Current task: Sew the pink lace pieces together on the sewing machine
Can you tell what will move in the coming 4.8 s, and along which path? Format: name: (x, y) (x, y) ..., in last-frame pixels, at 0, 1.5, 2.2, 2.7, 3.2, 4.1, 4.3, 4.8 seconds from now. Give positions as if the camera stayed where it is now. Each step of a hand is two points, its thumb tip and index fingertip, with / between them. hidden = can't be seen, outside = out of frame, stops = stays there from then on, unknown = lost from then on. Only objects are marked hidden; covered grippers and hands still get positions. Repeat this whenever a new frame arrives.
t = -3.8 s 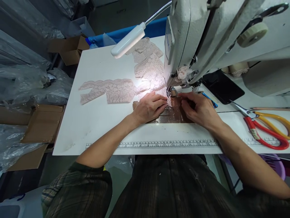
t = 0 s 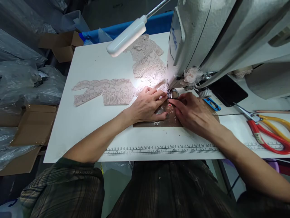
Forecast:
pink lace piece: (153, 84) (152, 82) (152, 82) (152, 81) (154, 78) (147, 82) stops
left hand: (167, 113)/(167, 101) (167, 110)/(168, 99) (167, 110)/(169, 99) (167, 110)/(168, 97) (162, 91)/(160, 83) (106, 80)/(107, 73) (94, 85)/(96, 81) (116, 98)/(114, 100)
right hand: (177, 108)/(171, 105) (186, 90)/(183, 100) (186, 90)/(182, 98) (182, 96)/(185, 103) (181, 98)/(182, 99) unknown

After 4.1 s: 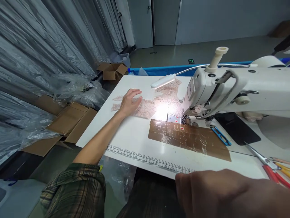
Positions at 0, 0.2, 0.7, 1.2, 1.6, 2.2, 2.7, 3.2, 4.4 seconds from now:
pink lace piece: (137, 107) (137, 107) (137, 107) (135, 105) (134, 105) (103, 99) (82, 106) (170, 175) (192, 139)
left hand: (140, 98)/(142, 94) (131, 100)/(133, 97) (142, 111)/(139, 112) (151, 115)/(146, 116) (147, 113)/(145, 117) (88, 94)/(94, 92) (66, 103)/(76, 104) (172, 176)/(175, 177) (174, 141)/(176, 137)

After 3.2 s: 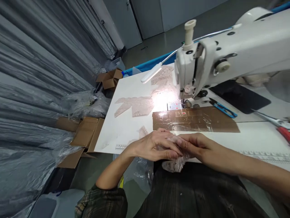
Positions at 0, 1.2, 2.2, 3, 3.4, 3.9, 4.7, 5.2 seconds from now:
pink lace piece: (174, 156) (195, 121) (176, 128) (169, 124) (167, 125) (166, 124) (167, 124) (169, 125)
left hand: (178, 158)/(182, 159) (177, 127)/(180, 123) (173, 124)/(167, 113) (167, 118)/(162, 110) (166, 119)/(163, 110) (163, 119)/(161, 109) (164, 119)/(162, 110) (166, 120)/(163, 110)
right hand: (173, 146)/(178, 157) (212, 112)/(214, 115) (187, 115)/(184, 113) (187, 120)/(178, 114) (188, 120)/(178, 114) (186, 120)/(178, 113) (188, 119)/(177, 112) (187, 121)/(179, 117)

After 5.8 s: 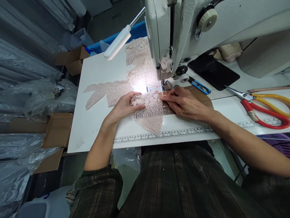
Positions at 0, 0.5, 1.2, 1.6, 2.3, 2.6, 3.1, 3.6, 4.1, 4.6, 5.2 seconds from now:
pink lace piece: (150, 110) (149, 111) (149, 112) (151, 113) (151, 114) (150, 114) (150, 114) (153, 114) (154, 106) stops
left hand: (146, 108)/(143, 97) (146, 108)/(143, 97) (141, 98)/(139, 94) (162, 109)/(159, 98) (162, 110)/(155, 105) (169, 114)/(158, 99) (167, 113)/(157, 99) (158, 108)/(156, 98) (161, 98)/(162, 91) (161, 100)/(163, 91) (162, 100)/(164, 96)
right hand: (169, 103)/(159, 100) (170, 110)/(160, 108) (170, 109)/(160, 108) (170, 109)/(161, 108) (170, 110)/(161, 108) (168, 110)/(161, 107) (169, 110)/(162, 107) (169, 108)/(160, 107) (169, 104)/(164, 101) stops

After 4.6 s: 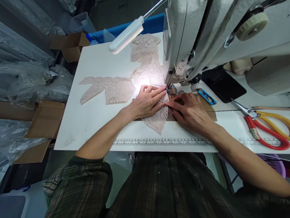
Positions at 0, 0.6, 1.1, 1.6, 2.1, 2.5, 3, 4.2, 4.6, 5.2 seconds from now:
pink lace piece: (148, 73) (148, 73) (148, 73) (148, 73) (146, 58) (147, 65) stops
pink lace piece: (155, 110) (157, 109) (157, 105) (157, 103) (155, 102) (154, 100) (153, 100) (154, 99) stops
left hand: (164, 105)/(167, 95) (166, 104)/(167, 100) (166, 105)/(166, 98) (165, 99)/(167, 91) (159, 82)/(155, 73) (162, 119)/(162, 115) (164, 114)/(161, 114) (163, 112)/(161, 113) (161, 114)/(165, 114) (158, 107)/(162, 105)
right hand: (173, 109)/(166, 105) (173, 109)/(166, 105) (173, 107)/(167, 102) (173, 106)/(168, 100) (177, 108)/(168, 100) (185, 111)/(174, 107) (167, 122)/(166, 115) (167, 114)/(166, 115) (174, 110)/(170, 110) (171, 119)/(162, 112)

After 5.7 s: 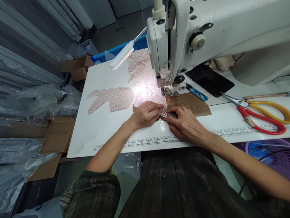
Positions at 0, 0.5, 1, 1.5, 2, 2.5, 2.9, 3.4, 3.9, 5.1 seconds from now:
pink lace piece: (153, 99) (151, 99) (150, 98) (150, 97) (150, 95) (150, 93) (150, 94) (150, 95) (149, 92) (149, 89)
left hand: (159, 114)/(164, 114) (162, 116)/(164, 116) (163, 114)/(164, 115) (161, 112)/(164, 111) (162, 107)/(164, 106) (161, 106)/(164, 105) (162, 106)/(162, 108) (164, 113)/(164, 110) (163, 111)/(162, 108) (163, 110)/(163, 101)
right hand: (170, 124)/(163, 121) (174, 103)/(165, 101) (174, 107)/(164, 107) (171, 106)/(164, 102) (170, 105)/(165, 98) (175, 99)/(169, 97) (171, 105)/(163, 100) (172, 106)/(163, 102) (171, 106)/(163, 102) (169, 105)/(164, 99)

